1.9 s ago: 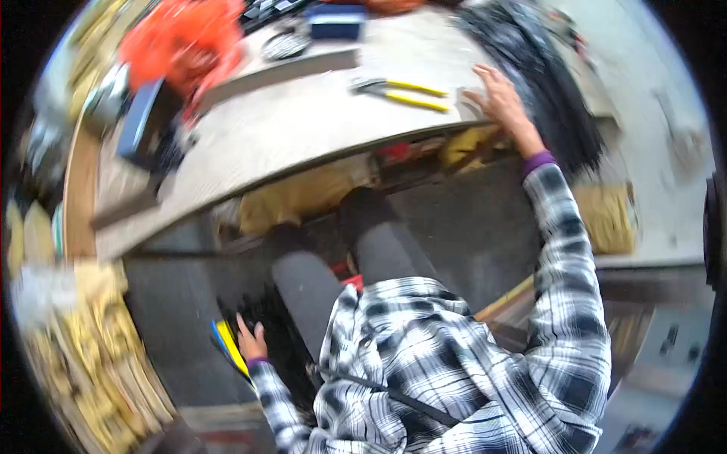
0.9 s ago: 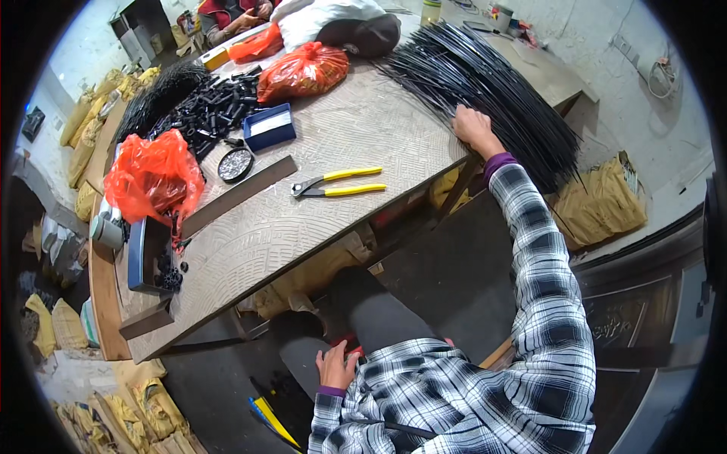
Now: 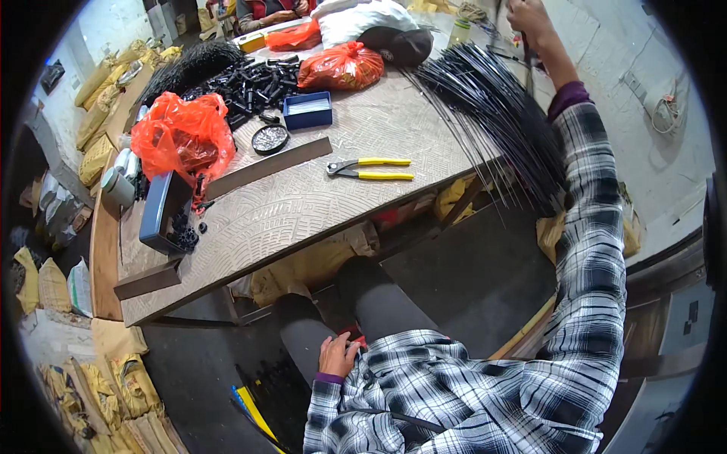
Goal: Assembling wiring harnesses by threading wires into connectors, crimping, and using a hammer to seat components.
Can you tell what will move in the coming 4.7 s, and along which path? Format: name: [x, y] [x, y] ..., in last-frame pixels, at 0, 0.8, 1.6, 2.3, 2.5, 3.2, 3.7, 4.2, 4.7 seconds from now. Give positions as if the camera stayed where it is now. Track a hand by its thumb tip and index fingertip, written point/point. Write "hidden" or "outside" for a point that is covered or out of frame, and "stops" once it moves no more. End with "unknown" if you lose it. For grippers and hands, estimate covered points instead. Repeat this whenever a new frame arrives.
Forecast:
bundle of thin black metal ribs: [525, 40] [437, 78] [346, 143] [333, 128] [302, 124] [345, 118] [338, 131] [326, 137] [346, 125]
left hand: [357, 344]/[348, 334] [413, 225]/[404, 202] [320, 96]/[334, 106] [317, 92]/[328, 97] [304, 88]/[315, 97] [330, 87]/[350, 90] [334, 100]/[344, 96] [320, 109]/[330, 100] [316, 104]/[342, 99]
right hand: outside/[502, 0] [410, 60]/[421, 68] [373, 134]/[347, 144] [361, 139]/[360, 148] [377, 117]/[376, 124] [362, 153]/[368, 148] [363, 152]/[360, 160] [359, 105]/[354, 117] [351, 136]/[348, 145]

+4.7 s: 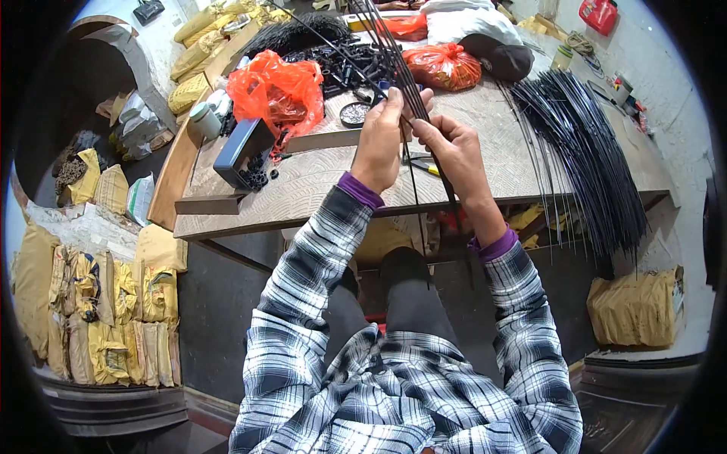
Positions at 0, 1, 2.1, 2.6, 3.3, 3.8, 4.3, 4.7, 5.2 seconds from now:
bundle of thin black metal ribs: [416, 113] [396, 134] [390, 129] [380, 154] [393, 173] [381, 190] [350, 196] [358, 206] [362, 198]
left hand: [390, 89]/[418, 90] [393, 108]/[415, 101] [391, 98]/[409, 100] [380, 123]/[393, 108] [377, 143]/[386, 135] [367, 209]/[371, 201] [332, 142]/[353, 118] [371, 233]/[372, 182] [361, 207]/[377, 177]
right hand: [417, 124]/[414, 132] [413, 151]/[408, 157] [469, 148]/[468, 142] [406, 200]/[411, 187] [396, 195]/[382, 198] [394, 230]/[377, 231] [369, 249]/[363, 247] [364, 263]/[359, 261] [390, 119]/[390, 121]

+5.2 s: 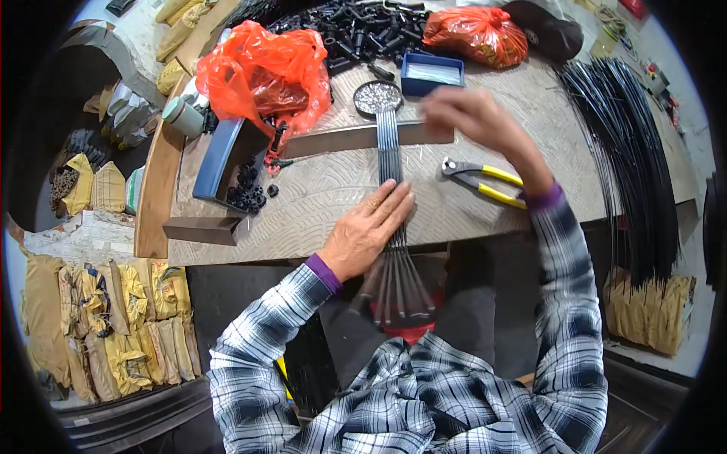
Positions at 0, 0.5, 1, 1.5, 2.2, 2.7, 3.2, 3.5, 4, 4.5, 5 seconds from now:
bundle of thin black metal ribs: [394, 221] [399, 213] [398, 224] [397, 219] [394, 224] [396, 227] [396, 228] [401, 227] [403, 231] stops
thin silver wire: hidden hidden [426, 68] [406, 109] [402, 110] [394, 110] [399, 110] [401, 109] [399, 109] stops
left hand: [393, 230]/[414, 195] [398, 243]/[418, 197] [389, 221]/[412, 189] [389, 224]/[409, 189] [385, 222]/[408, 190] [390, 227]/[410, 190] [406, 240]/[413, 191] [392, 227]/[413, 190] [394, 237]/[413, 189] [400, 237]/[415, 188] [420, 257]/[411, 186]
right hand: [436, 118]/[434, 118] [437, 72]/[436, 71] [441, 71]/[441, 69] [429, 114]/[420, 109] [428, 109]/[419, 105] [424, 105]/[415, 103] [425, 109]/[416, 105] [426, 107]/[419, 105] [424, 106]/[416, 104] [428, 101]/[417, 99] [428, 104]/[425, 101]

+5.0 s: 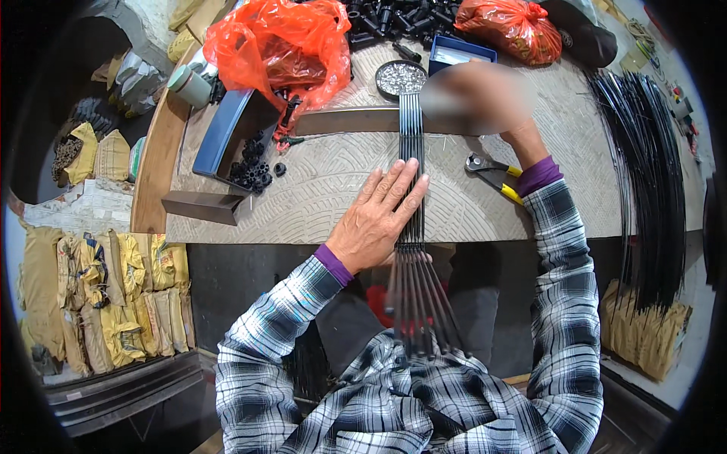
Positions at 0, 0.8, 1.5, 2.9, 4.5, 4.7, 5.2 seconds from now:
bundle of thin black metal ribs: [411, 227] [412, 229] hidden [411, 242] [427, 297] [429, 287] [428, 288]
thin silver wire: [413, 93] hidden hidden [405, 107] hidden hidden hidden
thin silver wire: hidden hidden [430, 108] [417, 99] [494, 267] [492, 285] [484, 303]
left hand: [429, 254]/[427, 178] [428, 273]/[429, 193] unknown
right hand: [452, 91]/[448, 88] [461, 61]/[464, 58] [452, 103]/[445, 100] [430, 98]/[434, 95] [507, 269]/[503, 260] [536, 277]/[515, 298] [518, 303]/[523, 301]

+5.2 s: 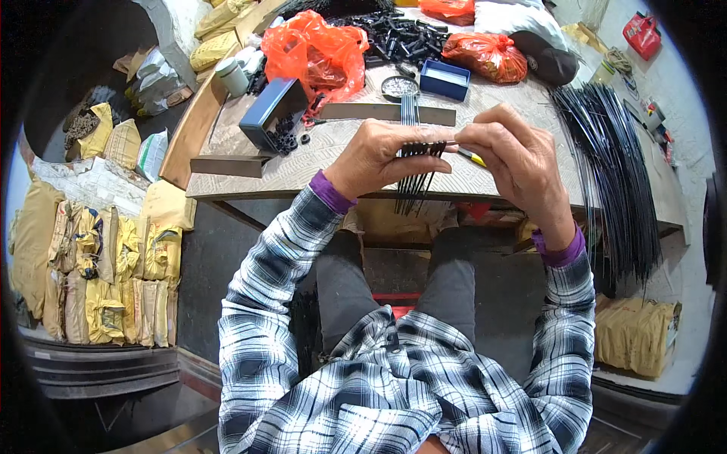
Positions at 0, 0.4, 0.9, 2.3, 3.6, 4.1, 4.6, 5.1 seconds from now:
bundle of thin black metal ribs: [416, 165] [418, 163] [414, 173] [389, 265] [381, 277] [379, 291] [385, 301] [403, 316]
thin silver wire: hidden hidden hidden [356, 240] [370, 214] [369, 220] [371, 215] [402, 228]
thin silver wire: [448, 143] [444, 142] hidden [416, 252] [389, 218] [387, 224] [388, 222] [417, 235]
black plastic tube connector: hidden hidden hidden hidden hidden [324, 104] [387, 170] [409, 210]
black plastic tube connector: hidden hidden hidden hidden hidden hidden [409, 153] [431, 213]
left hand: [441, 171]/[452, 140] [440, 179]/[446, 144] [416, 204]/[432, 168] [399, 267]/[398, 255] [390, 224]/[399, 232] [389, 230]/[398, 239] [381, 224]/[393, 230] [390, 235]/[404, 238]
right hand: [469, 146]/[468, 135] [468, 152]/[464, 133] [472, 231]/[468, 216] [386, 311]/[387, 306] [329, 93]/[327, 88] [346, 97]/[340, 95] [391, 161]/[380, 155] [412, 195]/[402, 190]

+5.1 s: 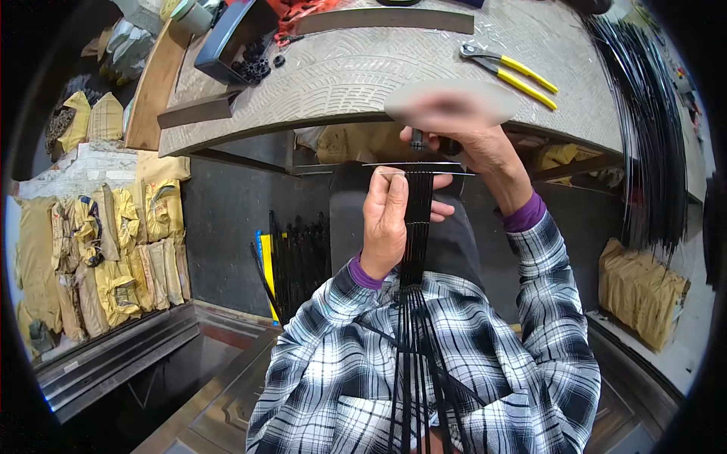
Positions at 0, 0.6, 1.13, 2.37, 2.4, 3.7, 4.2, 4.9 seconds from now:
bundle of thin black metal ribs: [413, 278] [417, 280] [414, 283] [410, 285] [410, 284] [406, 291] [407, 295] [397, 289]
thin silver wire: [409, 163] [417, 182] [424, 184] [400, 183] [400, 182] [404, 186] [401, 182] [410, 186]
thin silver wire: [429, 173] [449, 185] [446, 192] [405, 192] [405, 190] [416, 190] [411, 184] [419, 188]
black plastic tube connector: [418, 140] [417, 161] [411, 179] [383, 175] [383, 174] [374, 182] [374, 184] [401, 178]
black plastic tube connector: [449, 145] [442, 141] [435, 136] [473, 190] [474, 189] [439, 213] [425, 212] [387, 132]
left hand: [394, 173]/[413, 175] [416, 201]/[414, 182] [423, 205]/[410, 190] [399, 203]/[376, 178] [401, 203]/[378, 178] [375, 207]/[376, 182] [371, 212]/[374, 185] [391, 198]/[394, 174]
right hand: [421, 120]/[408, 113] [414, 140]/[412, 136] [404, 167]/[411, 160] [446, 185]/[433, 161] [446, 182]/[435, 160] [397, 218]/[396, 209] [389, 219]/[390, 215] [387, 158]/[364, 119]

